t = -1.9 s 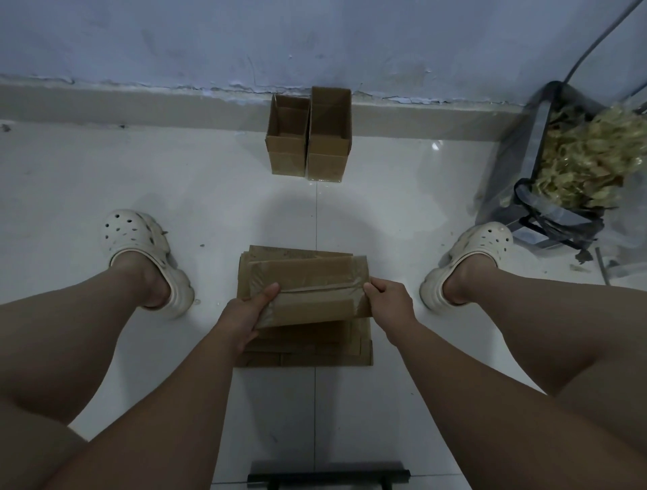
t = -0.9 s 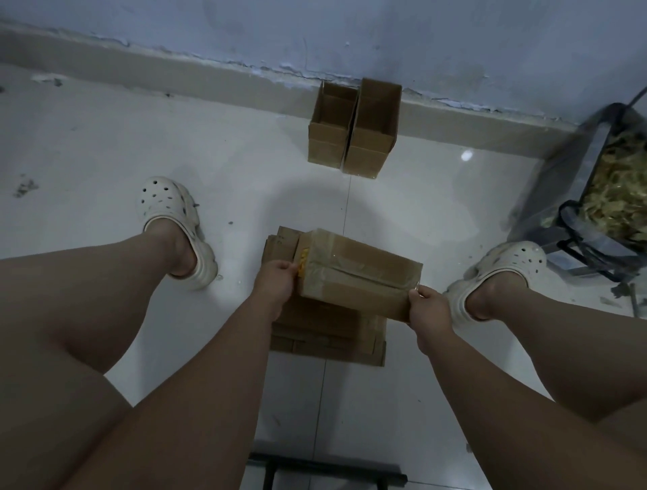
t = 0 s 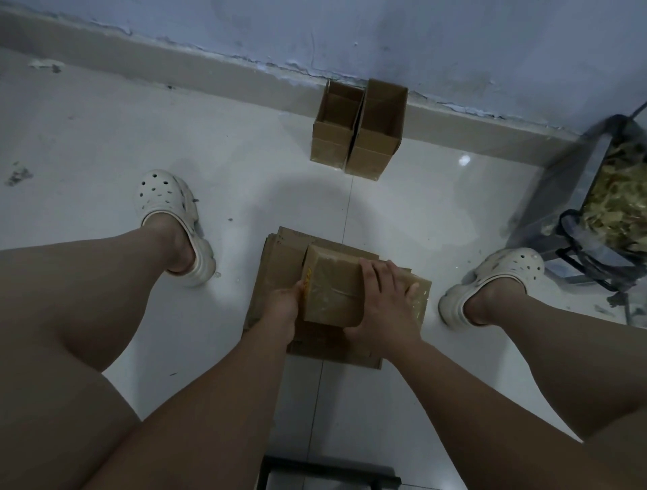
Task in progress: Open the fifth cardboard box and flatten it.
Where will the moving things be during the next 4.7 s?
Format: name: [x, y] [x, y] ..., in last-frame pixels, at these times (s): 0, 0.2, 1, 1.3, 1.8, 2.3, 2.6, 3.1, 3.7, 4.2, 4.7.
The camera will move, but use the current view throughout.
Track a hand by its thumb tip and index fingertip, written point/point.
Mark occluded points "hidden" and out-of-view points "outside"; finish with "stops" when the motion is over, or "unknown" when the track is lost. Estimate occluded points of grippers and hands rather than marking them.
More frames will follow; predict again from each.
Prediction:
small brown cardboard box: [362, 293] [360, 294] [355, 296] [356, 295] [356, 293] [355, 294] [354, 295] [355, 295] [354, 301] [351, 303] [354, 298]
strip of clear packing tape: [342, 292] [338, 294] [329, 294] [331, 292] [329, 290] [328, 290] [327, 291] [327, 291] [321, 296] [318, 302] [320, 294]
left hand: [305, 280]/[306, 294] [308, 276]/[321, 302] [321, 250]/[322, 251] [324, 284]/[322, 259] [320, 284]/[319, 258] [319, 284]/[314, 259] [319, 285]/[311, 262] [320, 286]/[314, 261] [311, 258]/[312, 266] [312, 263]/[307, 271] [306, 256]/[305, 259]
right hand: [341, 320]/[363, 257] [338, 324]/[357, 262] [332, 319]/[347, 255] [331, 315]/[346, 253] [330, 315]/[344, 251] [328, 317]/[344, 252] [326, 320]/[342, 253] [327, 319]/[343, 252] [326, 325]/[343, 260] [324, 333]/[341, 264] [325, 327]/[341, 256]

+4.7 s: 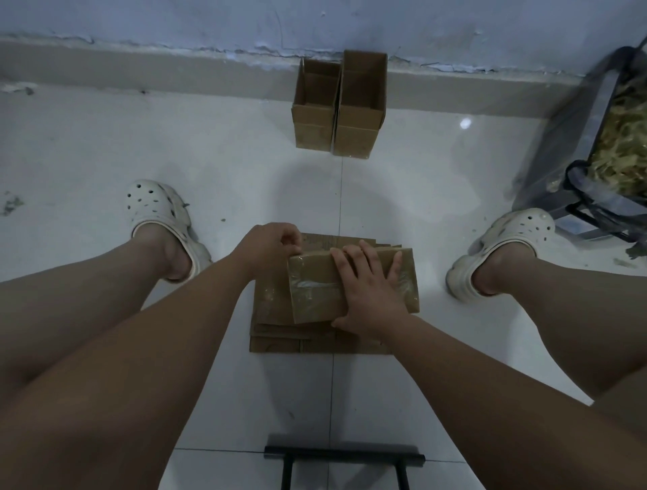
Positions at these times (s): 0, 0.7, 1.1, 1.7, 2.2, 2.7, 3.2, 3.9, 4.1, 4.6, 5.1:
strip of clear packing tape: [317, 284] [316, 275] [318, 269] [322, 272] [324, 273] [325, 273] [328, 278] [316, 272] [314, 269] [310, 268] [304, 266]
left hand: [298, 247]/[298, 250] [285, 232]/[293, 234] [267, 261]/[278, 253] [294, 283]/[293, 281] [305, 283]/[304, 260] [312, 278]/[307, 258] [306, 282]/[306, 259] [299, 238]/[279, 224] [296, 242]/[297, 245] [287, 241]/[295, 240] [294, 237]/[302, 242]
right hand: [327, 316]/[333, 243] [332, 307]/[334, 236] [330, 302]/[335, 231] [327, 302]/[336, 227] [332, 302]/[338, 226] [335, 306]/[334, 230] [334, 309]/[331, 233] [308, 306]/[329, 237] [310, 307]/[327, 238] [313, 306]/[327, 239] [316, 310]/[323, 241]

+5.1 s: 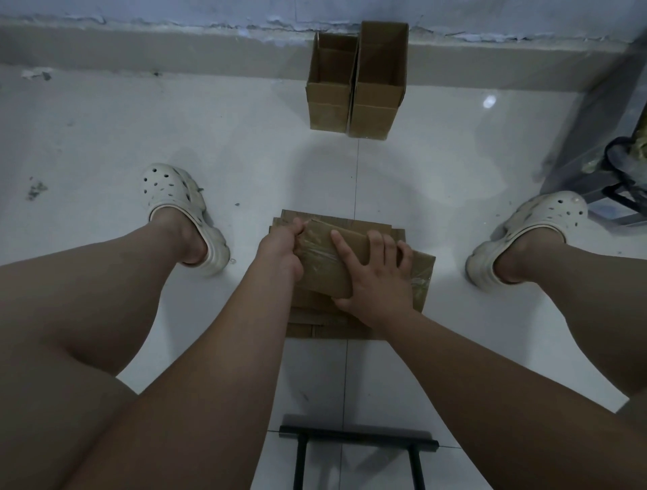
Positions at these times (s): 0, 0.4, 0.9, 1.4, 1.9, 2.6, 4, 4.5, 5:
small brown cardboard box: [364, 268] [370, 262] [372, 257] [374, 255] [372, 254] [370, 255] [380, 245] [381, 248] [376, 250]
strip of clear packing tape: [319, 252] [324, 241] [326, 238] [322, 238] [330, 246] [315, 244] [339, 242] [335, 228] [331, 233]
left hand: [309, 221]/[318, 227] [295, 212]/[302, 221] [312, 237]/[312, 234] [306, 230]/[306, 236] [318, 248]/[317, 249] [320, 266]/[324, 252] [321, 236]/[319, 222] [308, 220]/[307, 228] [311, 233]/[312, 250]
right hand: [331, 296]/[339, 226] [332, 284]/[347, 217] [333, 279]/[342, 218] [335, 284]/[334, 239] [337, 278]/[335, 238] [337, 266]/[319, 231] [338, 257]/[338, 213] [344, 262]/[341, 208] [339, 270]/[343, 227]

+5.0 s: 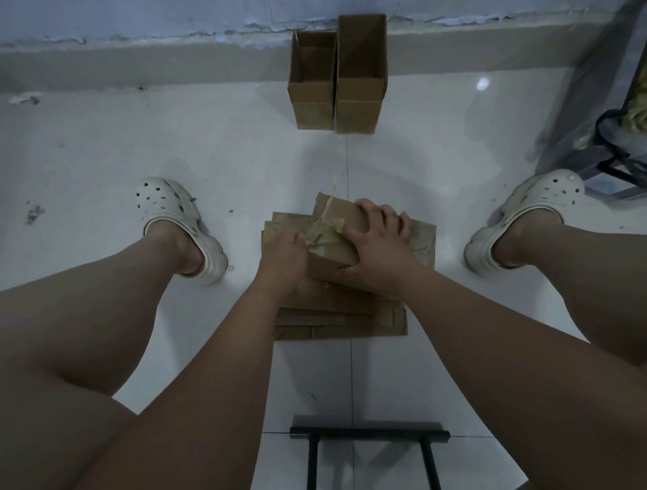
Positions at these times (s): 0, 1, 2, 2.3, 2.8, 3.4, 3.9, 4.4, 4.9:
strip of clear packing tape: [322, 231] hidden [360, 240] [392, 205] [418, 248] [445, 258] [428, 251] [430, 246] [426, 236]
left hand: [303, 233]/[305, 250] [298, 262]/[308, 251] [315, 213]/[330, 222] [378, 274]/[371, 223] [387, 276]/[367, 226] [392, 274]/[371, 226] [394, 276]/[373, 227] [393, 276]/[371, 227] [399, 270]/[376, 222]
right hand: [334, 268]/[335, 225] [332, 266]/[335, 224] [346, 241]/[356, 219] [389, 211]/[383, 221] [442, 239]/[435, 250] [431, 261]/[458, 242] [420, 250]/[426, 259] [428, 258]/[429, 260] [401, 229]/[418, 241]

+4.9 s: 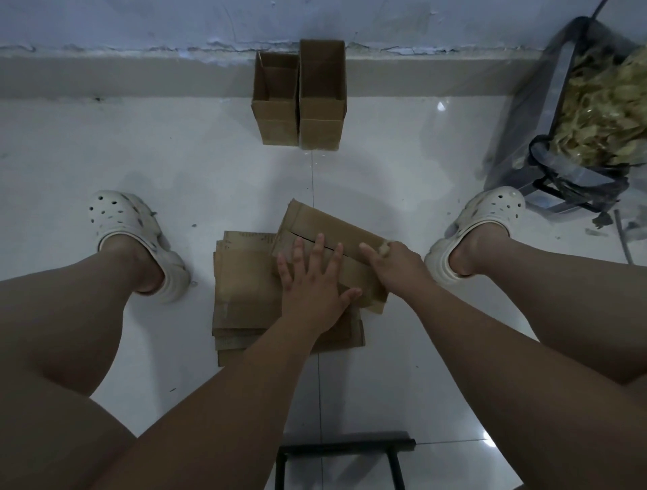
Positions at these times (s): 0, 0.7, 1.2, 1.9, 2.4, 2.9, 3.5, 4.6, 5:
strip of clear packing tape: [385, 250] [394, 248] [386, 272] [393, 270] [392, 266] [387, 272] [384, 291] [389, 324] [394, 335]
left hand: [359, 283]/[337, 236] [361, 282]/[335, 237] [365, 282]/[339, 238] [364, 278]/[340, 234] stops
right hand: [361, 243]/[379, 254] [388, 246]/[398, 229] [399, 238]/[400, 245] [404, 255]/[398, 259] [406, 268]/[402, 252] [394, 247]/[385, 251] [415, 275]/[396, 288] [371, 304]/[359, 299] [382, 309]/[372, 310]

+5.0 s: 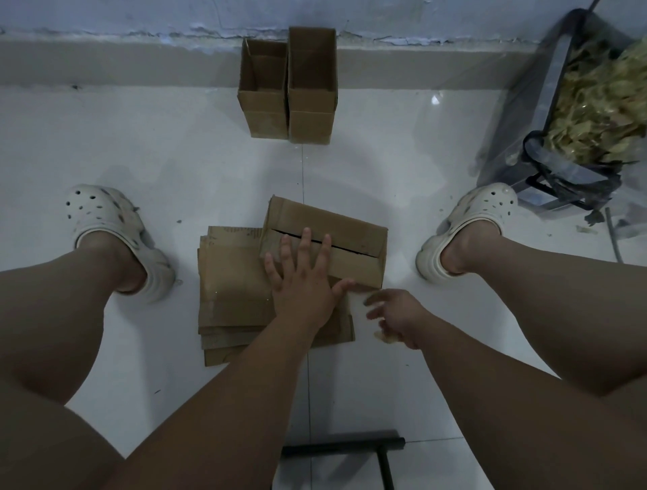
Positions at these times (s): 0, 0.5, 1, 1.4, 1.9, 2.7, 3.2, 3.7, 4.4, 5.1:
small brown cardboard box: [323, 245] [322, 243] [323, 245] [323, 242] [322, 240] [323, 242] [321, 243] [329, 232] [343, 189] [429, 180]
strip of clear packing tape: [385, 334] [397, 279] [390, 232] [345, 241] [334, 237] [324, 234] [359, 221] hidden hidden hidden
left hand: [352, 273]/[323, 228] [352, 270]/[323, 227] [352, 270]/[322, 227] [351, 272]/[324, 230] [329, 246]/[328, 251] [327, 227]/[319, 240] [308, 231]/[317, 236] [348, 251]/[338, 209] [358, 177]/[352, 170] [412, 148]/[414, 139]
right hand: [373, 308]/[364, 308] [400, 250]/[396, 258] [388, 224]/[384, 223] [374, 233]/[361, 244] [330, 222]/[340, 234] [331, 201]/[304, 217] [364, 215]/[356, 187] [406, 178]/[399, 199] [467, 134]/[458, 125] unknown

